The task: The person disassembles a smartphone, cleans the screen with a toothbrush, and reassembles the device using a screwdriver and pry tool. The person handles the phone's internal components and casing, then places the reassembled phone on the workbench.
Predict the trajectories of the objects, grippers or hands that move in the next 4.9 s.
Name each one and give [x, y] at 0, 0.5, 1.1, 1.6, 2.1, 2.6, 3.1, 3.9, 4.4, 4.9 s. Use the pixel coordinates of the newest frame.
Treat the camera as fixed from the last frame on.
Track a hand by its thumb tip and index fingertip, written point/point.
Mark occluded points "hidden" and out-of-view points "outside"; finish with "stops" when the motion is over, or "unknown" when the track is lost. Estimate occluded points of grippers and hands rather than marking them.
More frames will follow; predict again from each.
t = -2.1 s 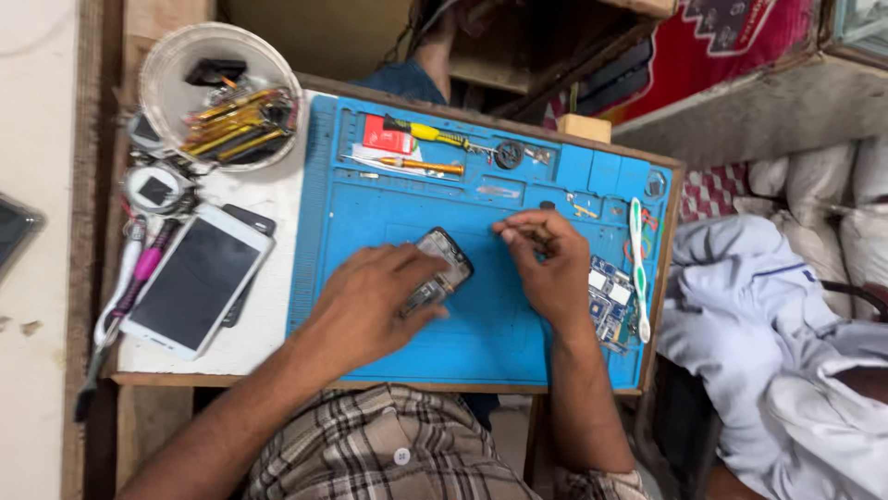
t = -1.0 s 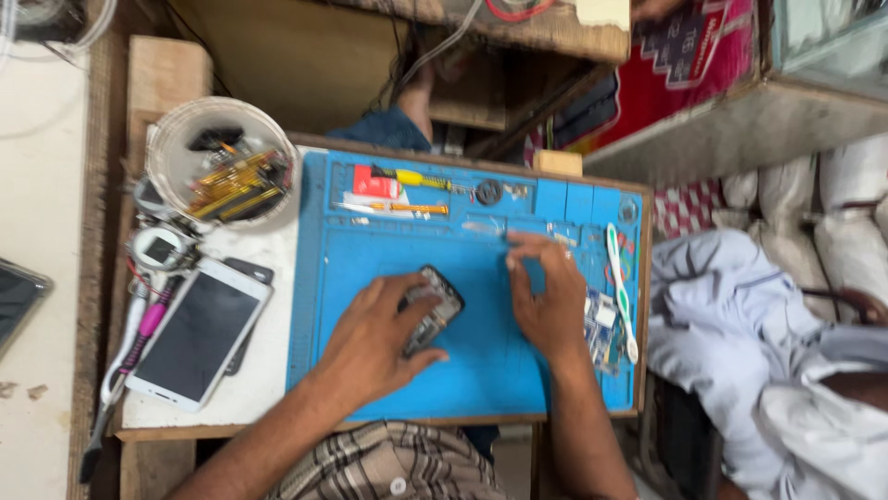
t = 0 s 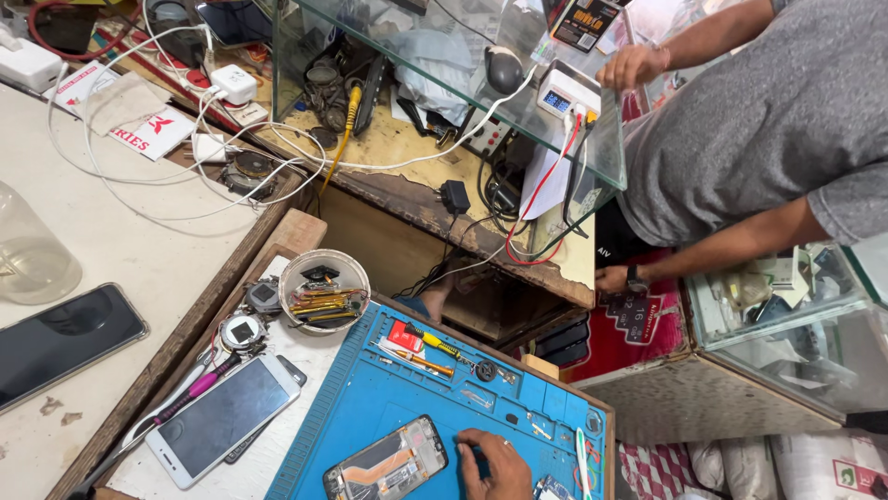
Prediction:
disassembled smartphone frame with copper flex cable: [386, 465] [386, 465] [386, 465] [435, 481] [413, 476] [392, 472] [395, 474] [399, 463] stops
left hand: outside outside outside [446, 496]/[457, 448] [446, 469]/[448, 452] outside/[457, 445] outside/[449, 439] [444, 460]/[449, 434] [438, 448]/[450, 428] [440, 491]/[453, 424]
right hand: [463, 448]/[462, 433] [460, 456]/[461, 448] [464, 465]/[465, 457] [480, 470]/[482, 452] [474, 469]/[482, 459] [484, 468]/[490, 445] [479, 469]/[481, 457] [477, 460]/[484, 452] [477, 451]/[483, 450] [486, 455]/[496, 438]

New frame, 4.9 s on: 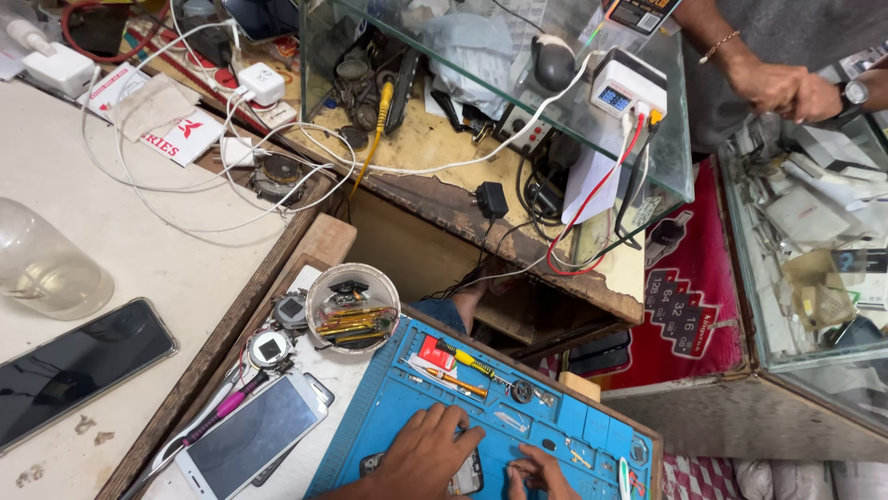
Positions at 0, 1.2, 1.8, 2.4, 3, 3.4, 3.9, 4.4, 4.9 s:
disassembled smartphone frame with copper flex cable: [422, 474] [432, 470] [427, 482] [459, 493] [457, 488] [457, 491] stops
left hand: outside/[480, 432] outside/[483, 436] [465, 472]/[482, 436] [476, 454]/[494, 428] [467, 441]/[482, 427] stops
right hand: [512, 461]/[523, 443] [509, 474]/[510, 458] [516, 480]/[517, 467] [539, 476]/[546, 470] [505, 450]/[514, 445] [503, 452]/[510, 448] stops

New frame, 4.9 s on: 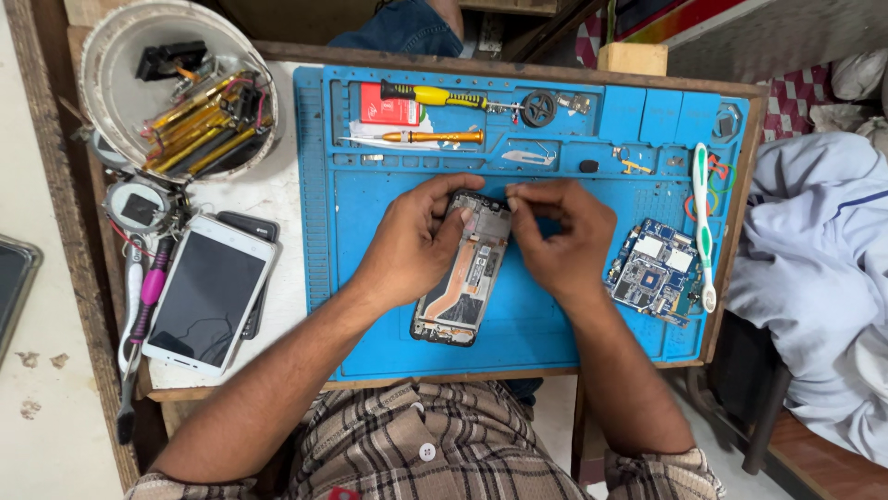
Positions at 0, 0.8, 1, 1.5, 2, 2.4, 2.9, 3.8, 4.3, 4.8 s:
left hand: [465, 214]/[483, 185] [467, 213]/[484, 185] [471, 214]/[486, 188] [469, 225]/[487, 198] [470, 192]/[493, 168] [472, 195]/[495, 169] [473, 196]/[497, 172] [474, 202]/[493, 183] [468, 199]/[484, 175] [469, 194]/[484, 172]
right hand: [514, 202]/[522, 195] [512, 199]/[522, 194] [513, 195]/[524, 189] [511, 205]/[518, 196] [520, 167]/[522, 152] [528, 165]/[533, 151] [528, 167]/[533, 152] [527, 190]/[531, 182] [523, 195]/[530, 184] [520, 192]/[526, 185]

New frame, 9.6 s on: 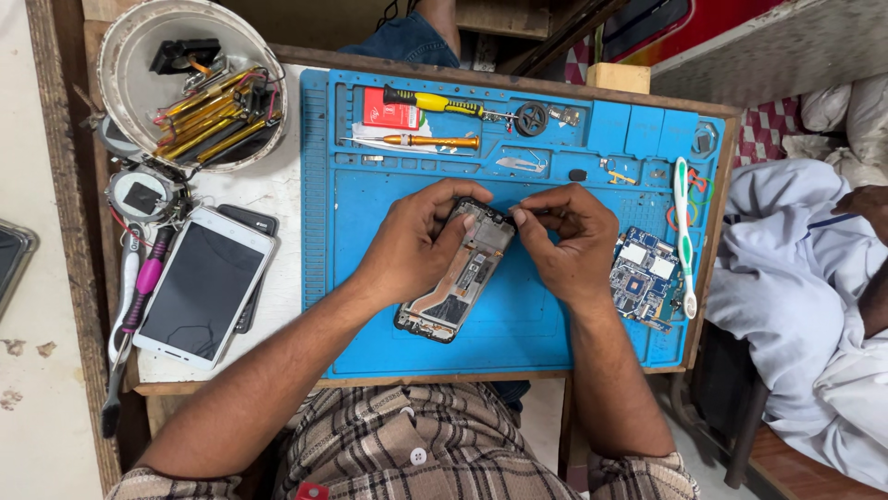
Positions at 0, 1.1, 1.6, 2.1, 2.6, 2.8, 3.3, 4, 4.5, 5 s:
disassembled smartphone frame with copper flex cable: [455, 269] [457, 271] [456, 273] [453, 272] [457, 276] [463, 272] [453, 262] [458, 265] [450, 258] [437, 274]
left hand: [471, 220]/[486, 197] [475, 222]/[491, 200] [473, 223]/[490, 202] [468, 226]/[484, 205] [485, 218]/[505, 201] [477, 218]/[496, 197] [470, 209]/[487, 186] [469, 216]/[484, 195] [465, 201]/[486, 172] [479, 232]/[501, 204]
right hand: [519, 211]/[528, 205] [521, 213]/[525, 206] [520, 219]/[524, 215] [518, 223]/[517, 226] [539, 224]/[544, 215] [540, 217]/[544, 205] [520, 214]/[525, 207] [520, 215]/[530, 210] [539, 195]/[549, 187] [573, 211]/[579, 201]

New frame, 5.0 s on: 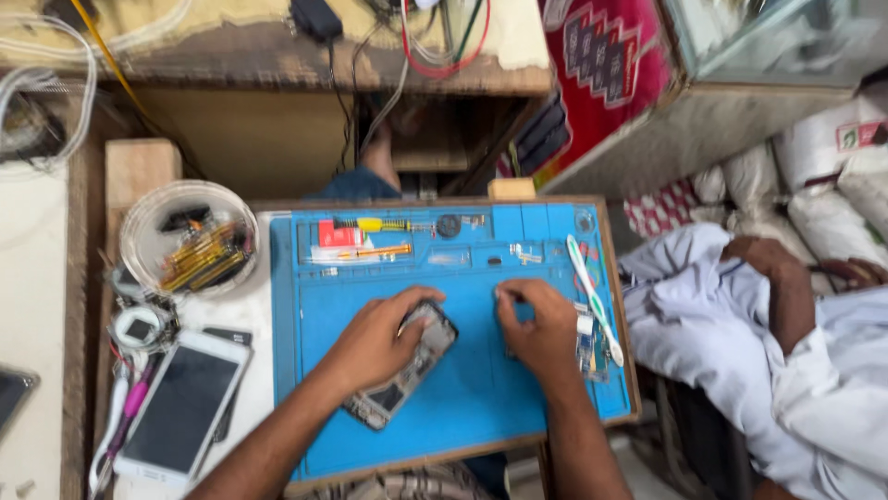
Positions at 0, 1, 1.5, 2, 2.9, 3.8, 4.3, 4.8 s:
disassembled smartphone frame with copper flex cable: [401, 365] [416, 363] [399, 341] [414, 310] [403, 315] [408, 337] [399, 360] [400, 350]
left hand: [428, 323]/[443, 298] [442, 396]/[478, 346] [440, 375]/[453, 315] [424, 311]/[424, 293] [419, 310]/[405, 307] [433, 336]/[435, 308] [438, 355]/[436, 331] [436, 387]/[442, 321]
right hand: [500, 293]/[502, 284] [470, 262]/[463, 253] [453, 287]/[452, 277] [434, 286]/[433, 278] [423, 294]/[425, 289] [449, 282]/[449, 274] [461, 279]/[463, 274] [449, 288]/[450, 279]

